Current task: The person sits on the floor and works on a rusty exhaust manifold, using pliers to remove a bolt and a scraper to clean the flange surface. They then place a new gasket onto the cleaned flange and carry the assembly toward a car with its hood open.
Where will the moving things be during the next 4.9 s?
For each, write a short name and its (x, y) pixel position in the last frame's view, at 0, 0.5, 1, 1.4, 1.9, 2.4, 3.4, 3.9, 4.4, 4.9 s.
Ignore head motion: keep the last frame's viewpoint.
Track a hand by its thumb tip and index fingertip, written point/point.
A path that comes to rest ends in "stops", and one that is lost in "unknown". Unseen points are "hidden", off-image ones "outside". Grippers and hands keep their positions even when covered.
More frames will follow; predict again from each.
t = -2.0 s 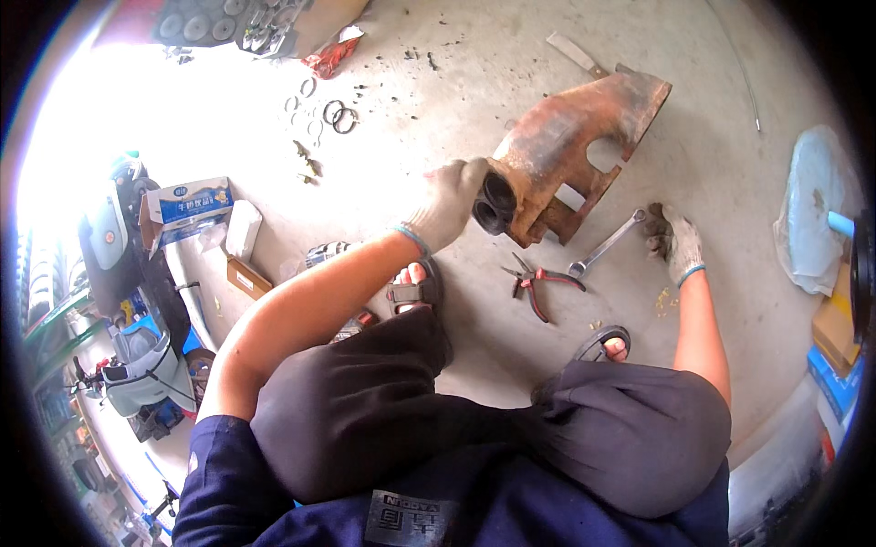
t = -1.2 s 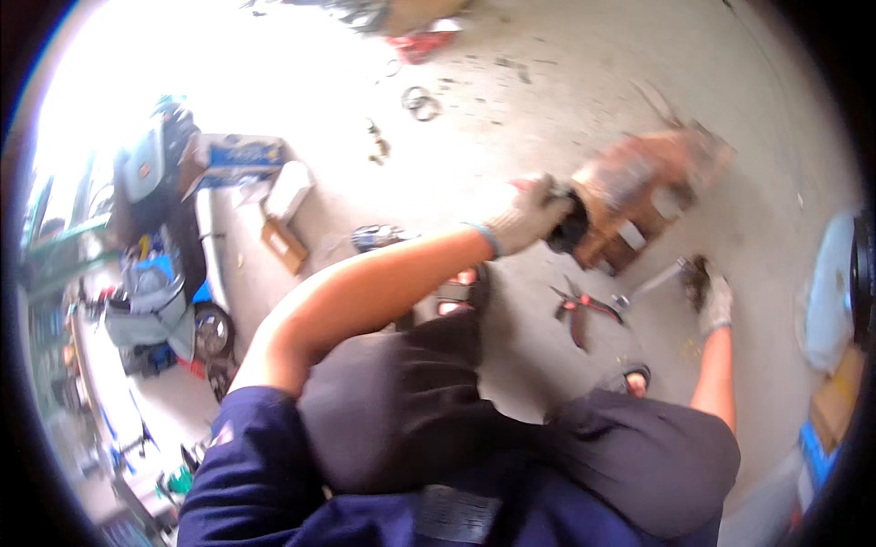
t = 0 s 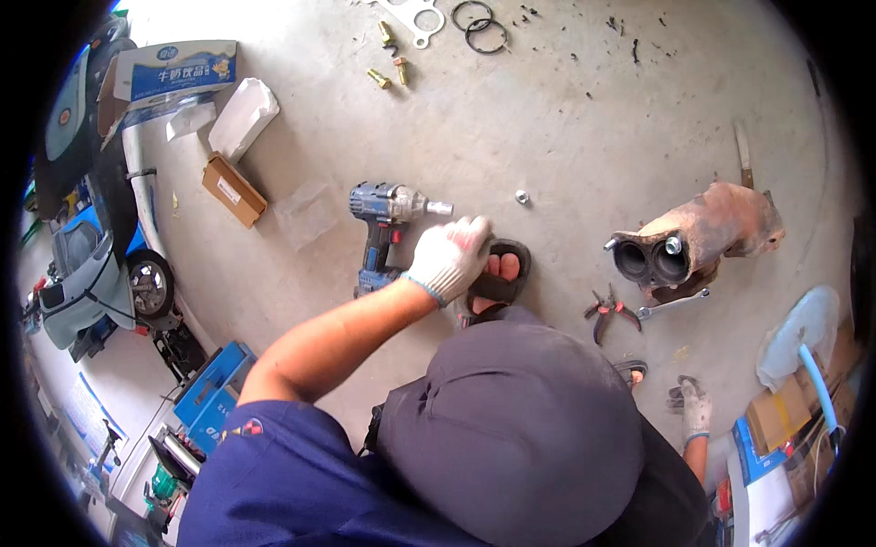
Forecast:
left hand: (486, 241)/(482, 231) (481, 230)/(471, 220) (617, 293)/(618, 274) (625, 297)/(621, 273) (630, 288)/(624, 276) (636, 281)/(639, 263) (641, 279)/(616, 299) (624, 297)/(621, 279) (632, 291)/(623, 274) (629, 288)/(622, 274)
right hand: (687, 380)/(680, 379) (690, 360)/(684, 358) (659, 367)/(654, 354) (621, 317)/(601, 313) (622, 310)/(607, 308) (627, 305)/(608, 304) (619, 301)/(599, 294) (603, 298)/(589, 292) (603, 293)/(588, 291) (593, 306)/(584, 299)

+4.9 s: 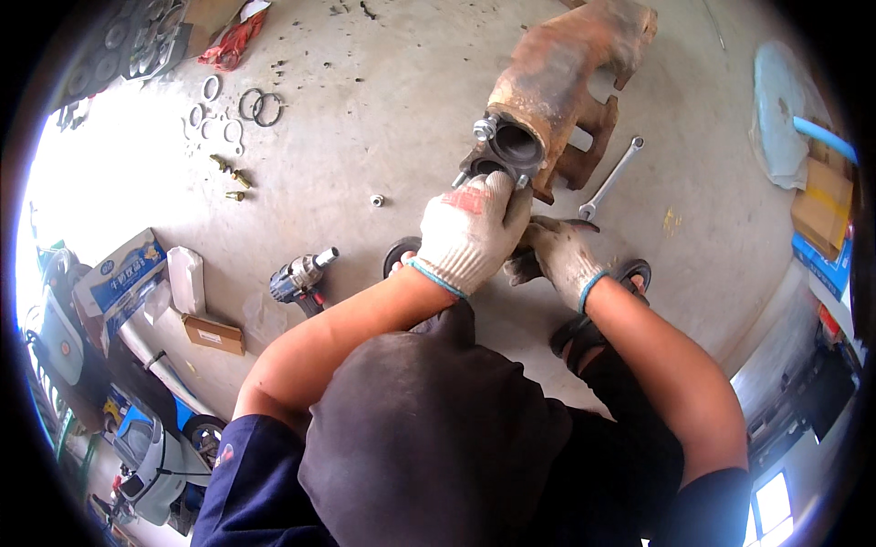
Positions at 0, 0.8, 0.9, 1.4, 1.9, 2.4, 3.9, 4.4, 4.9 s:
left hand: (518, 200)/(504, 193) (518, 183)/(530, 214) (520, 182)/(522, 207) (517, 185)/(506, 206) (514, 187)/(492, 207) (506, 186)/(473, 192) (497, 187)/(475, 197) (497, 238)/(478, 217) (342, 299)/(331, 299)
right hand: (512, 242)/(503, 242) (579, 264)/(572, 264) (627, 256)/(614, 244) (620, 244)/(608, 242) (625, 220)/(614, 228) (626, 220)/(614, 227) (626, 217)/(613, 224) (627, 220)/(614, 225) (585, 230)/(576, 211)

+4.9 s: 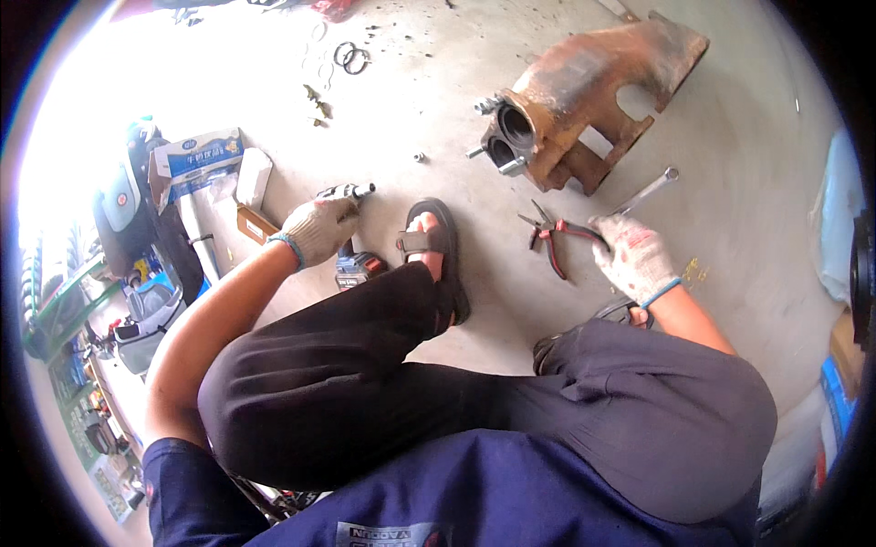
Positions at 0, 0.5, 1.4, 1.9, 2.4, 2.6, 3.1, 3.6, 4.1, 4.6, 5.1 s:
left hand: (357, 221)/(352, 220) (411, 203)/(406, 194) (531, 185)/(509, 181) (472, 178)/(473, 181) (474, 187)/(477, 191) (480, 192)/(483, 194) (485, 197)/(484, 200) (478, 193)/(480, 196) (477, 198)/(479, 199) (474, 197)/(477, 197) (473, 191)/(475, 192)
right hand: (597, 246)/(596, 226) (660, 222)/(661, 206) (549, 202)/(541, 213) (535, 172)/(520, 170) (539, 167)/(527, 168) (538, 180)/(528, 175) (529, 164)/(520, 173) (526, 157)/(516, 170) (536, 162)/(519, 175) (532, 172)/(517, 174) (534, 163)/(514, 167)

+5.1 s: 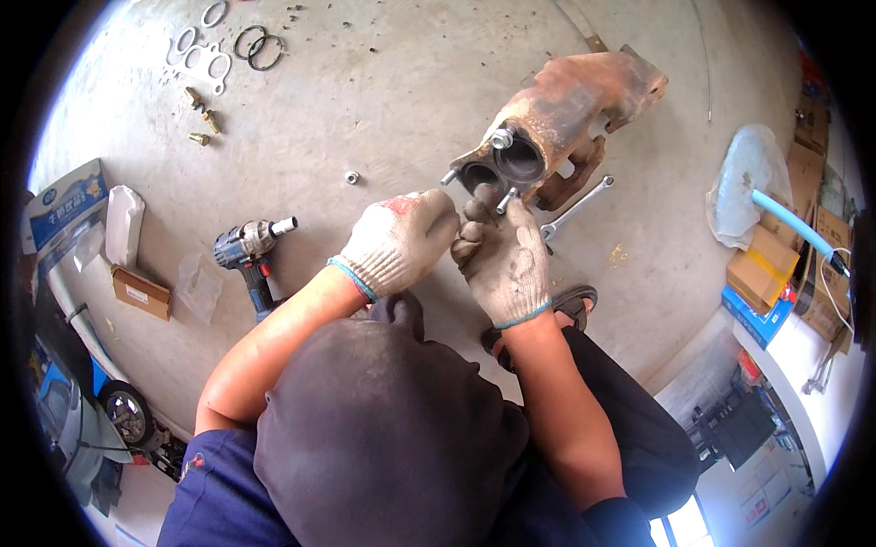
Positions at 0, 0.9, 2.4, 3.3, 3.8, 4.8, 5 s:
rusty exhaust manifold: (561, 120) (561, 120) (567, 112) (575, 118) (574, 111) (579, 130) (619, 153)
silver threaded stud: (506, 201) (456, 227) hidden hidden hidden hidden hidden
silver hex nut: (501, 138) (501, 138) hidden hidden hidden (558, 198) (572, 218)
left hand: (448, 222)/(439, 219) (440, 212)/(433, 205) (484, 150)/(477, 140) (514, 139)/(474, 143) (498, 153)/(485, 149) (607, 139)/(572, 120) (640, 190)/(619, 166)
right hand: (520, 191)/(493, 193) (449, 241)/(451, 251) (611, 252)/(604, 247) (609, 236)/(602, 232) (623, 193)/(625, 183) (652, 138)/(615, 132) (650, 164)/(622, 154)

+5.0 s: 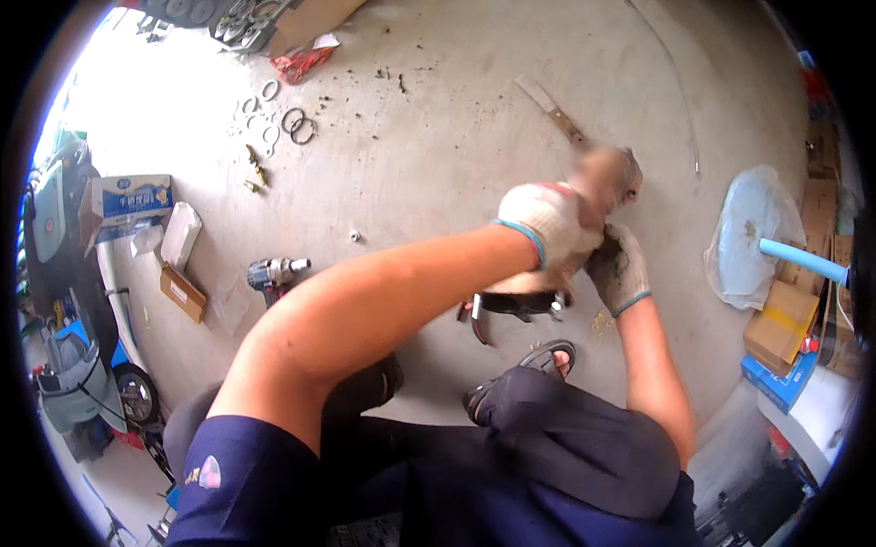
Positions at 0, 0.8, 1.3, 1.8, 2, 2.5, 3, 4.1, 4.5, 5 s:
rusty exhaust manifold: (582, 212) (577, 272) (625, 278) (590, 254) (565, 255) (525, 249) (522, 240) (529, 240) stops
silver hex nut: (515, 272) (581, 350) (549, 325) (510, 295) (505, 298) (494, 306) (499, 298) (505, 313) (504, 313) (497, 310)
left hand: (584, 239)/(567, 221) (517, 278)/(505, 312) (554, 288)/(519, 274) (525, 185)/(495, 195) (501, 188)/(472, 201) (484, 173)/(464, 212) (437, 234)/(450, 214) (371, 183)/(360, 185) (381, 257)/(385, 249) (367, 300)/(363, 290)
right hand: (607, 216)/(582, 211) (621, 192)/(597, 199) (693, 269)/(678, 252) (670, 275)/(658, 258) (655, 261)/(638, 245) (623, 218)/(584, 214) (623, 212)/(586, 212) (603, 203)/(580, 202) (625, 232)/(588, 221) (501, 314)/(481, 309)

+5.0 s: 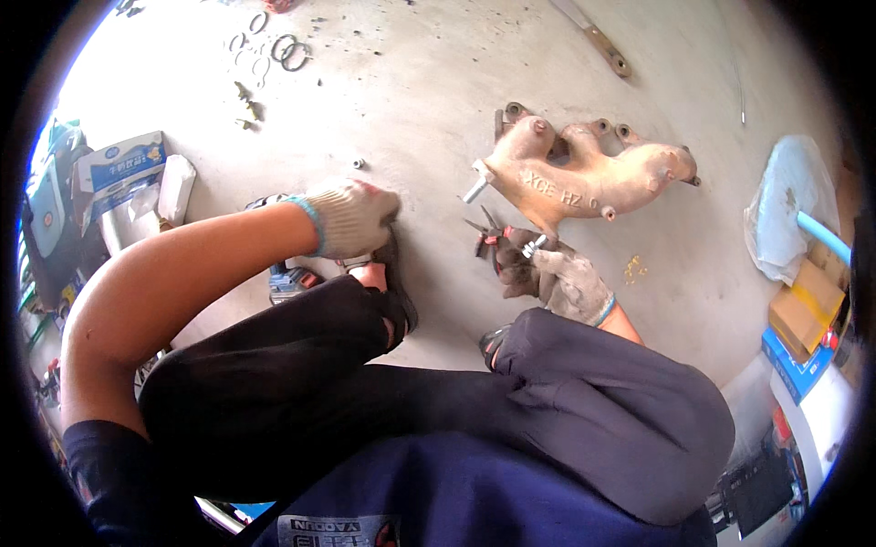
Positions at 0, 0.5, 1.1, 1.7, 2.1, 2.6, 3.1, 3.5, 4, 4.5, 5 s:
left hand: (379, 232)/(375, 220) (336, 196)/(344, 188) (326, 203)/(329, 195) (325, 199)/(328, 193) (327, 202)/(330, 196) (323, 209)/(326, 201) (328, 205)/(332, 197) (328, 206)/(331, 198) (331, 204)/(332, 197) (331, 207)/(331, 201) (330, 212)/(331, 204)

